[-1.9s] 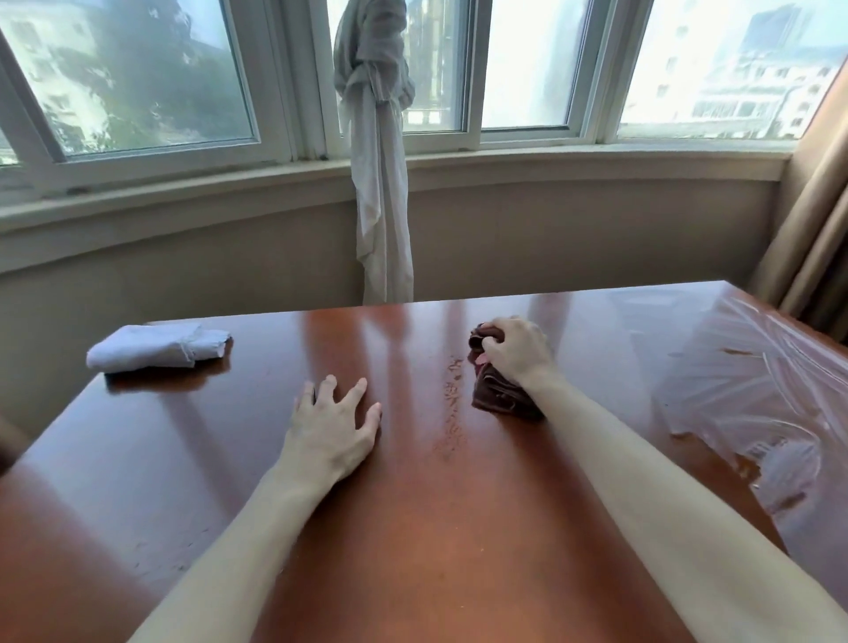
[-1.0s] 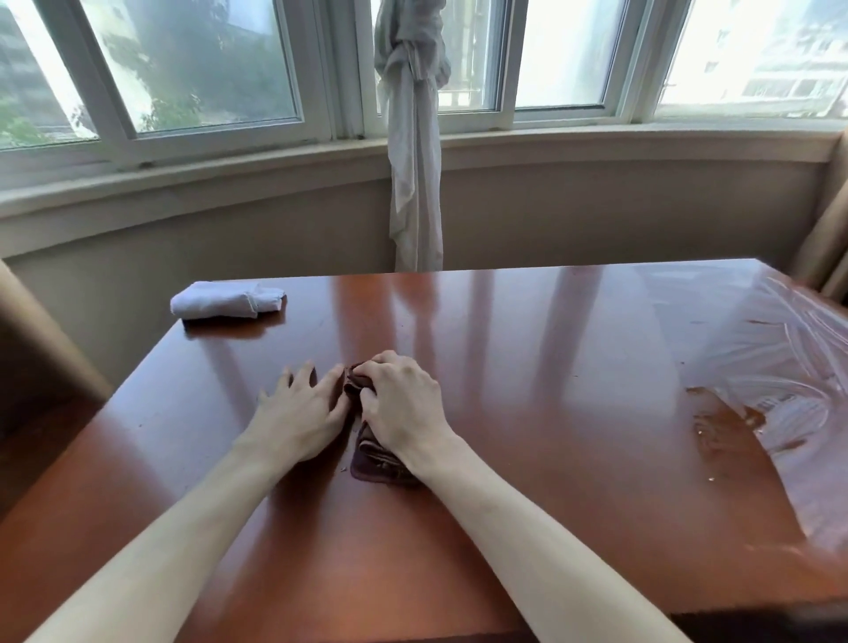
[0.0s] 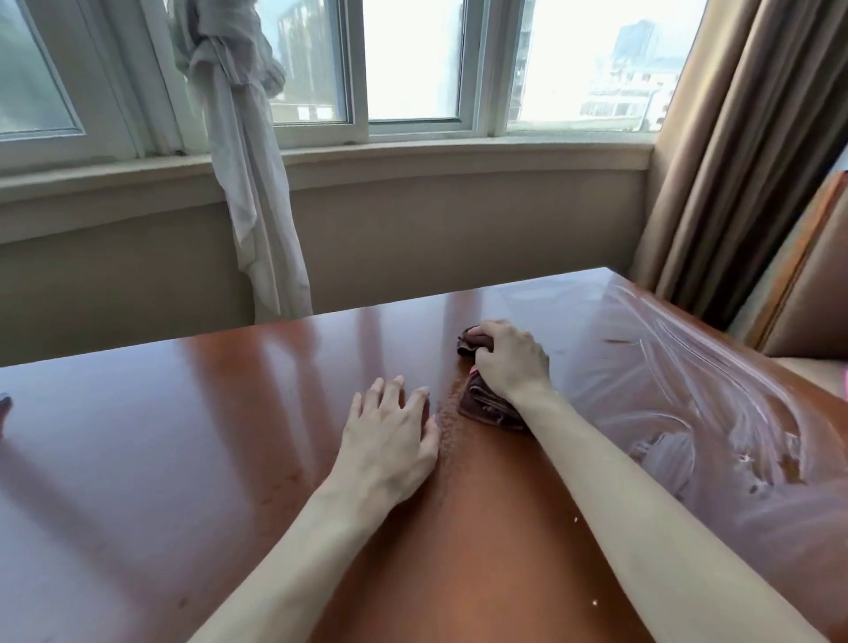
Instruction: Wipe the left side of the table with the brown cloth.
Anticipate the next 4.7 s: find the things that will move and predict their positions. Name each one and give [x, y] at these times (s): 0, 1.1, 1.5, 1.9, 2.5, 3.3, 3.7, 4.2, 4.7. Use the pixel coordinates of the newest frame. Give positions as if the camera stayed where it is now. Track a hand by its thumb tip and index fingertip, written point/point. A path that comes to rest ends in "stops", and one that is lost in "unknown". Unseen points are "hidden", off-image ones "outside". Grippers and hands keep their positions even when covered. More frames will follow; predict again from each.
brown cloth: [488, 387] [510, 437] [503, 326] [503, 333] [541, 419] [510, 353] [521, 448] [483, 311] [476, 392]
left hand: [432, 414]/[424, 384] [445, 387]/[437, 356] [446, 384]/[438, 348] [442, 386]/[434, 351] [444, 386]/[437, 355] [445, 385]/[436, 356] [445, 389]/[435, 359] [445, 385]/[436, 351] [428, 387]/[424, 360]
right hand: [484, 351]/[469, 334] [489, 392]/[465, 373] [496, 301]/[480, 290] [496, 309]/[479, 297] [523, 380]/[492, 362] [500, 328]/[481, 316] [502, 403]/[479, 380] [479, 290]/[468, 281] [481, 351]/[470, 347]

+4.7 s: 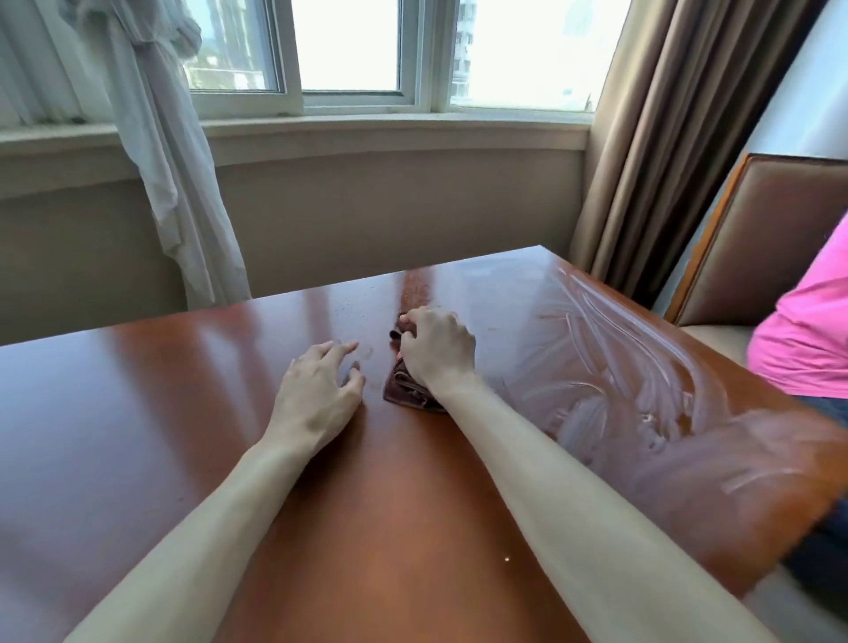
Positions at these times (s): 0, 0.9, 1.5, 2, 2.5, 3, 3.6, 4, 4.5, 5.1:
brown cloth: [411, 374] [517, 581] outside [546, 546] [502, 525] outside [538, 562] [575, 584] [584, 636] [480, 357]
left hand: [357, 373]/[355, 345] [372, 536]/[378, 473] [368, 537]/[377, 473] [367, 538]/[378, 474] [373, 545]/[380, 476] [491, 565]/[469, 479] [490, 570]/[471, 485] [488, 567]/[470, 483] [487, 557]/[470, 482] [432, 365]/[422, 335]
right hand: [414, 332]/[404, 329] [481, 528]/[441, 485] [489, 587]/[448, 536] [533, 482]/[506, 452] [488, 473]/[465, 441] [585, 576]/[546, 536] [513, 517]/[483, 465] [552, 538]/[510, 484] [555, 571]/[526, 494] [469, 319]/[457, 306]

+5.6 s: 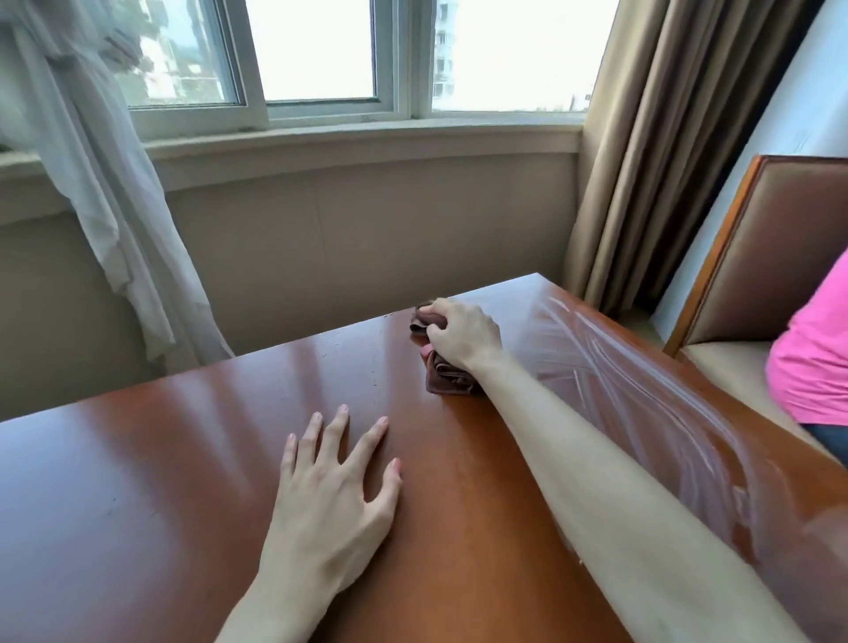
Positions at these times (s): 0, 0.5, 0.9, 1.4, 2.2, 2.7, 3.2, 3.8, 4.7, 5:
brown cloth: [444, 359] [494, 585] [457, 393] [449, 368] [481, 425] [467, 362] outside [469, 335] outside outside
left hand: [394, 465]/[383, 412] [395, 465]/[383, 416] [395, 463]/[387, 414] [391, 458]/[383, 411] [392, 462]/[387, 414] [388, 460]/[383, 412] [389, 466]/[384, 423] [390, 462]/[388, 409] [518, 615]/[492, 518] outside/[489, 537]
right hand: [435, 330]/[421, 314] [465, 522]/[435, 475] [447, 360]/[428, 340] [443, 341]/[426, 324] [469, 383]/[451, 365] [458, 340]/[442, 325] [530, 580]/[496, 526] [463, 308]/[450, 299] outside/[720, 577] outside

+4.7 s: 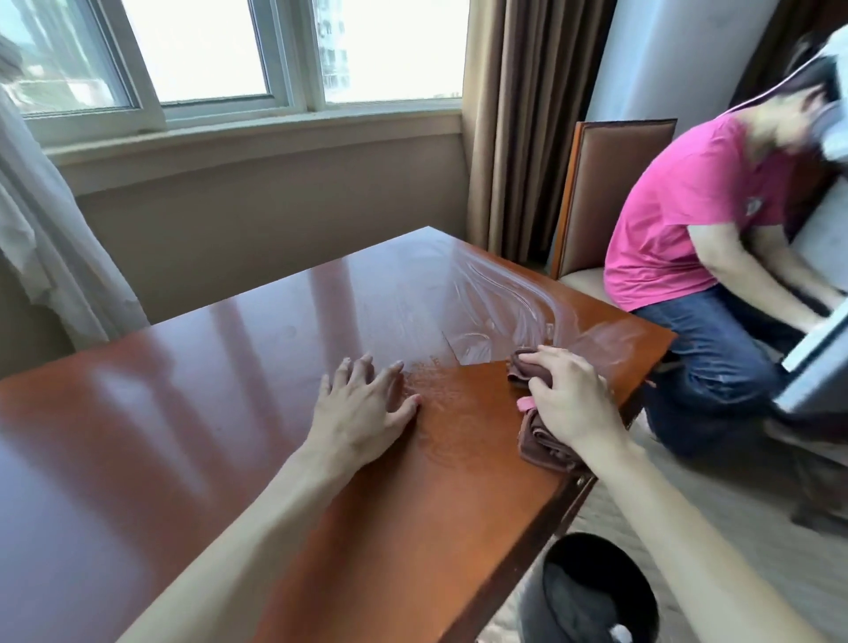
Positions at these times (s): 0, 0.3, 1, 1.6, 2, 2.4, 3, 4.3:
brown cloth: [541, 418] [560, 454] [480, 454] [477, 423] [446, 365] [387, 270] [409, 345] [420, 341]
left hand: [415, 395]/[398, 359] [412, 402]/[396, 366] [411, 402]/[397, 365] [408, 402]/[396, 368] [351, 339]/[338, 319] [357, 325]/[341, 301] [357, 325]/[339, 307] [356, 327]/[339, 310]
right hand: [536, 379]/[522, 356] [551, 418]/[526, 390] [457, 414]/[430, 391] [457, 391]/[433, 367] [429, 334]/[415, 320] [377, 251]/[367, 248] [390, 320]/[373, 307] [405, 315]/[387, 304]

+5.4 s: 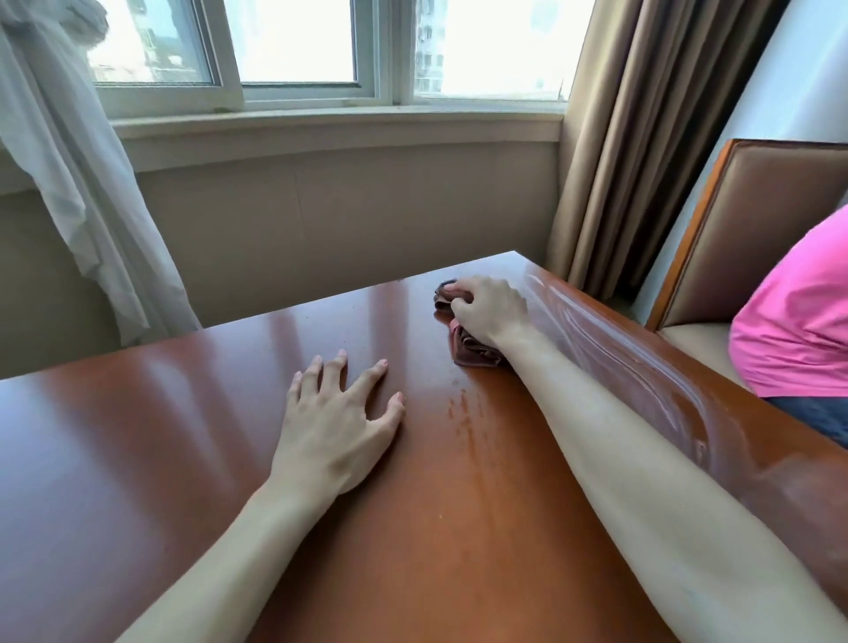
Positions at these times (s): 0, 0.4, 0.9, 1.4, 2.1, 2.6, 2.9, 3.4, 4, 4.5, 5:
brown cloth: [468, 331] [529, 588] [465, 306] [481, 426] outside [420, 536] [292, 632] outside [563, 589] [523, 400] [497, 351]
left hand: [398, 393]/[383, 356] [396, 403]/[379, 367] [403, 400]/[385, 355] [398, 394]/[381, 369] [473, 538]/[473, 474] [248, 610]/[242, 505] [252, 602]/[244, 503] [259, 602]/[240, 509] [453, 539]/[437, 480] [441, 385]/[420, 353] [438, 384]/[419, 347]
right hand: [460, 303]/[443, 294] [491, 518]/[450, 473] [454, 282]/[436, 276] [464, 388]/[440, 364] [691, 617]/[644, 543] [411, 460]/[393, 441] [270, 562]/[263, 511] outside/[371, 630] [553, 523]/[526, 465] [517, 349]/[502, 336] [498, 317]/[482, 307]

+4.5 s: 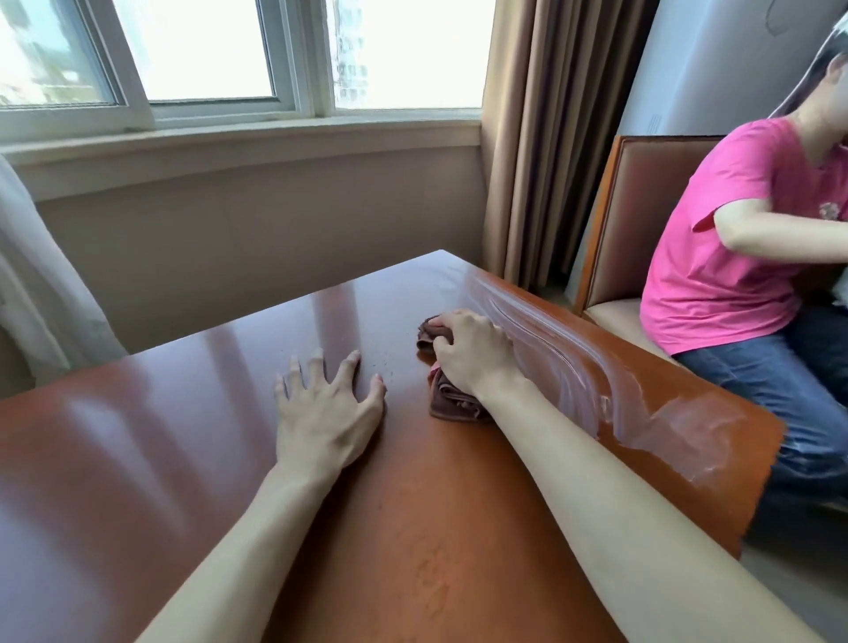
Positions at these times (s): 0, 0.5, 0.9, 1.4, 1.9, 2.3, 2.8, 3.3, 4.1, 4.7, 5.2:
brown cloth: [452, 379] [427, 341] [439, 440] [414, 290] [410, 314] [408, 471] [498, 441] [440, 386] [428, 296] [421, 363] [431, 269]
left hand: [374, 374]/[355, 350] [372, 375]/[353, 345] [372, 380]/[354, 352] [363, 343]/[360, 318] [362, 339]/[356, 318] [357, 347]/[353, 329] [355, 341]/[354, 325] [355, 346]/[355, 325] [353, 338]/[356, 315] [376, 325]/[371, 299] [380, 318]/[374, 296]
right hand: [441, 335]/[428, 325] [424, 309]/[410, 302] [424, 388]/[402, 371] [410, 264]/[396, 262] [405, 286]/[394, 282] [397, 420]/[377, 402] [487, 393]/[464, 372] [435, 338]/[430, 331] [422, 274]/[413, 265] [409, 324]/[399, 310] [428, 249]/[422, 247]

